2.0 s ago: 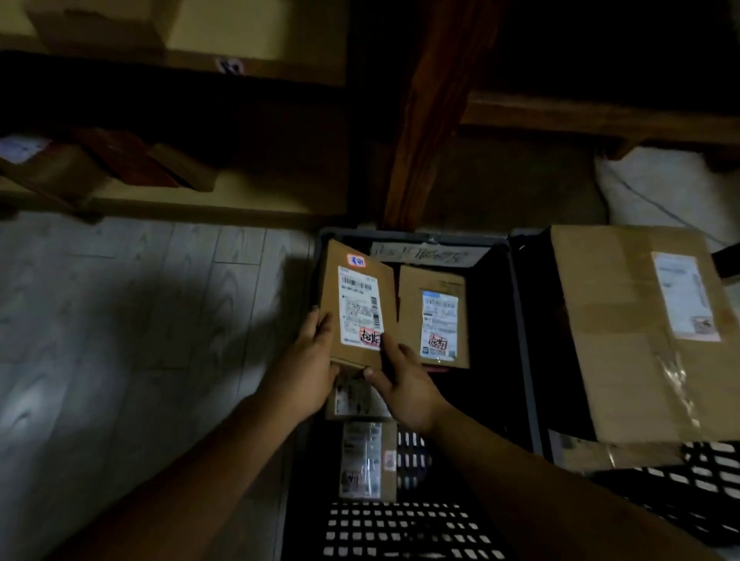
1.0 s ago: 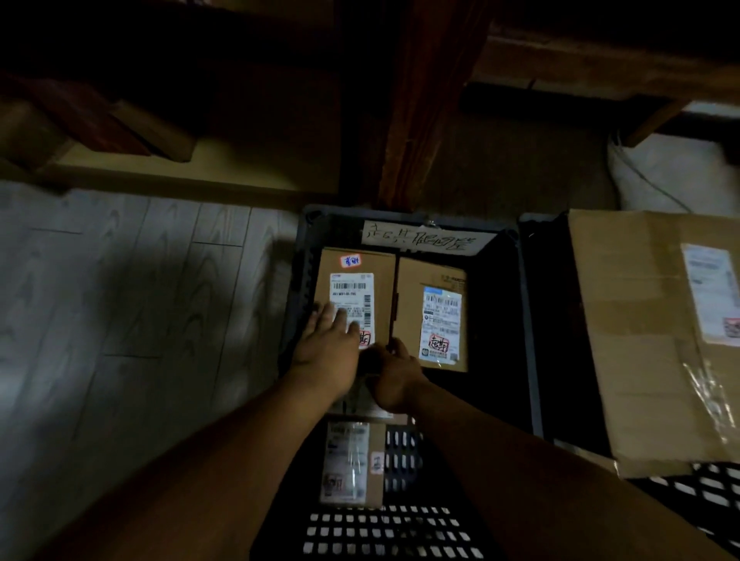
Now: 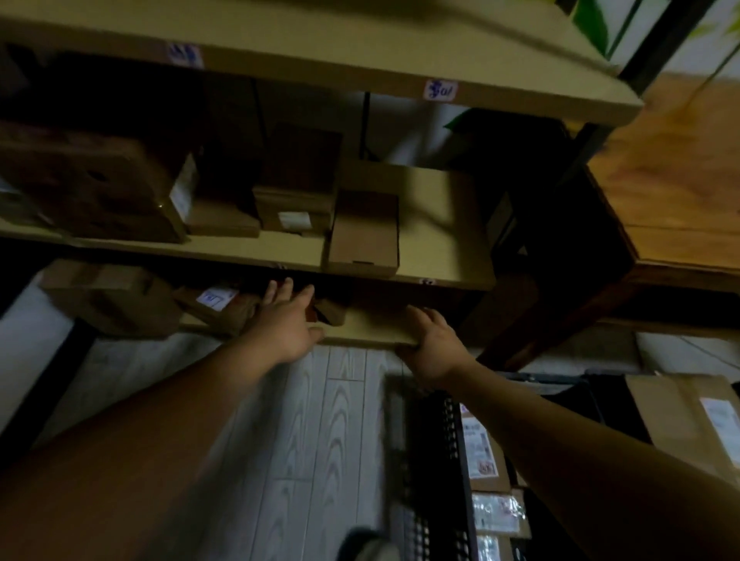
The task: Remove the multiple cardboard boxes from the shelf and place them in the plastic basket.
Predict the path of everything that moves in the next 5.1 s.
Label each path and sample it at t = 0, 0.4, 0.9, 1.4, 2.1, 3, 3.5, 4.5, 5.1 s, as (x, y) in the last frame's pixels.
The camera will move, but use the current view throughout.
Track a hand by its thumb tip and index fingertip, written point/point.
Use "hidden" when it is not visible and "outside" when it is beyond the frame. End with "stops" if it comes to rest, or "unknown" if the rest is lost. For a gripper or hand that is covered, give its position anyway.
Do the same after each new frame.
flat cardboard box with white label and black-lettered bottom sticker: (365, 231) (365, 231) (370, 244) (362, 235) (367, 259) (347, 246) (371, 235) (528, 420) (539, 437)
left hand: (327, 325)/(310, 276) (344, 274)/(337, 225) (339, 279)/(337, 241) (328, 218)/(327, 189) (319, 265)/(313, 234) (324, 259)/(292, 223) (311, 272)/(303, 216) (520, 489)/(513, 402) (544, 485)/(528, 445)
right hand: (393, 344)/(406, 301) (384, 277)/(390, 227) (382, 279)/(383, 247) (374, 236)/(409, 200) (381, 274)/(423, 234) (376, 272)/(398, 258) (387, 291)/(410, 253) (545, 486)/(572, 443) (565, 491)/(564, 458)

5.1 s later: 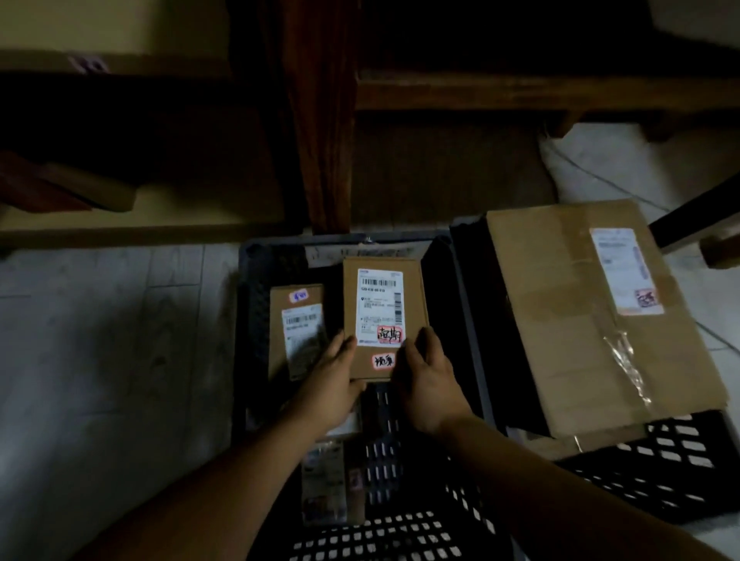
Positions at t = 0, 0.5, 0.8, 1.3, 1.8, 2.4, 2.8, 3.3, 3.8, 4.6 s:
flat cardboard box with white label and black-lettered bottom sticker: (384, 318) (394, 319) (396, 299) stops
left hand: (364, 378)/(351, 329) (366, 369)/(357, 325) (239, 332)/(237, 269) outside outside outside outside outside outside outside
right hand: (392, 381)/(403, 339) (408, 374)/(411, 331) (322, 339)/(349, 293) outside outside outside outside outside outside outside

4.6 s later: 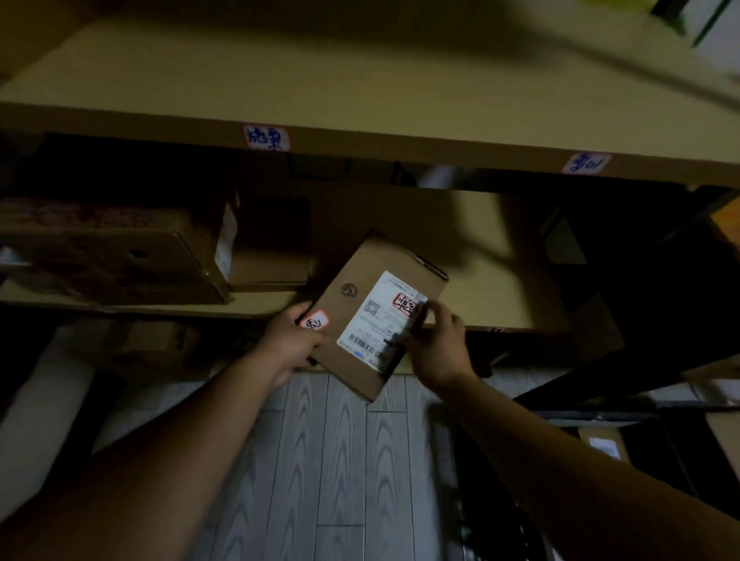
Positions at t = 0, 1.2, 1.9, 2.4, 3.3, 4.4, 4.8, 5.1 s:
thick cardboard box with white label and round mark: (372, 316) (395, 314) (395, 308) (419, 323) outside outside outside outside
left hand: (329, 340)/(318, 302) (338, 300)/(331, 260) (351, 375)/(325, 312) (368, 412)/(346, 339) outside outside outside outside
right hand: (401, 332)/(425, 299) (460, 330)/(482, 320) (435, 373)/(452, 334) (452, 422)/(473, 368) outside outside outside outside

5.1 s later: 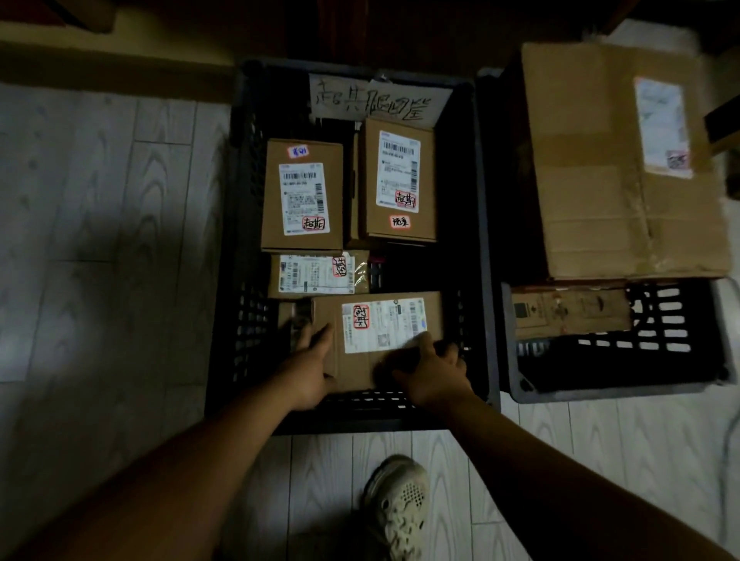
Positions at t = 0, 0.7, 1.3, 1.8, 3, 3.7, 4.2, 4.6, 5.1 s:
left hand: (335, 381)/(328, 317) (163, 296)/(136, 204) unknown
right hand: (392, 369)/(425, 325) (297, 302)/(355, 248) unknown

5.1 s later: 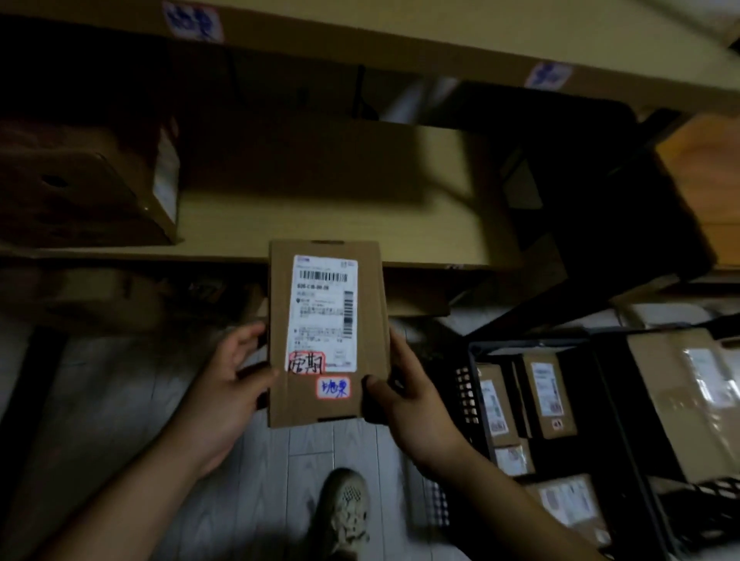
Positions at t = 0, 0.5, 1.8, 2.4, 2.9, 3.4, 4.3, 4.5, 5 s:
flat cardboard box with white label and blue-lettered bottom sticker: (327, 332) (467, 443) (495, 399) (497, 386) stops
large cardboard box with red print and holes: (83, 179) (83, 179) (83, 179) (83, 179) (83, 179) (83, 179) (146, 216) (138, 244) (139, 294)
left hand: (281, 363)/(270, 318) (429, 500)/(420, 434) (499, 442)/(494, 410) (482, 450)/(455, 400) (201, 406)/(152, 343) outside (4, 294)/outside outside outside
right hand: (368, 377)/(379, 322) (503, 525)/(515, 456) (530, 445)/(515, 415) (523, 443)/(515, 405) (344, 387)/(349, 329) (129, 193)/(119, 110) (122, 295)/(147, 225) (104, 323)/(146, 239) (121, 278)/(192, 194)

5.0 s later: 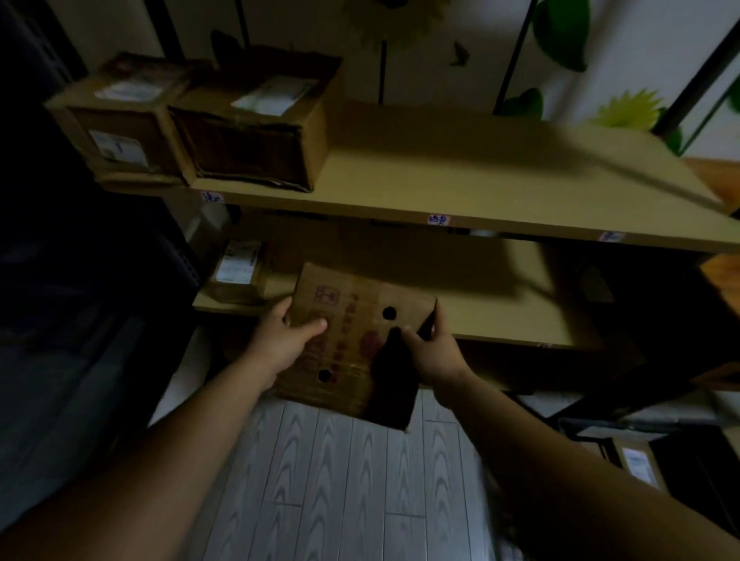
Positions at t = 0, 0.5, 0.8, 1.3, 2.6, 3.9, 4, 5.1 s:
large cardboard box with red print and holes: (353, 345) (357, 310) (353, 302) (365, 303) (405, 368) (393, 280) (400, 280) (382, 278)
left hand: (322, 316)/(290, 287) (324, 280)/(305, 245) (344, 338)/(299, 325) (319, 305)/(298, 291) (381, 369)/(346, 321) (335, 291)/(323, 255) (293, 296)/(278, 262) (220, 300)/(207, 285)
right hand: (403, 330)/(427, 292) (395, 310)/(429, 261) (397, 302)/(438, 267) (397, 322)/(430, 299) (464, 367)/(495, 309) (389, 294)/(395, 252) (354, 299)/(355, 256) (243, 298)/(258, 291)

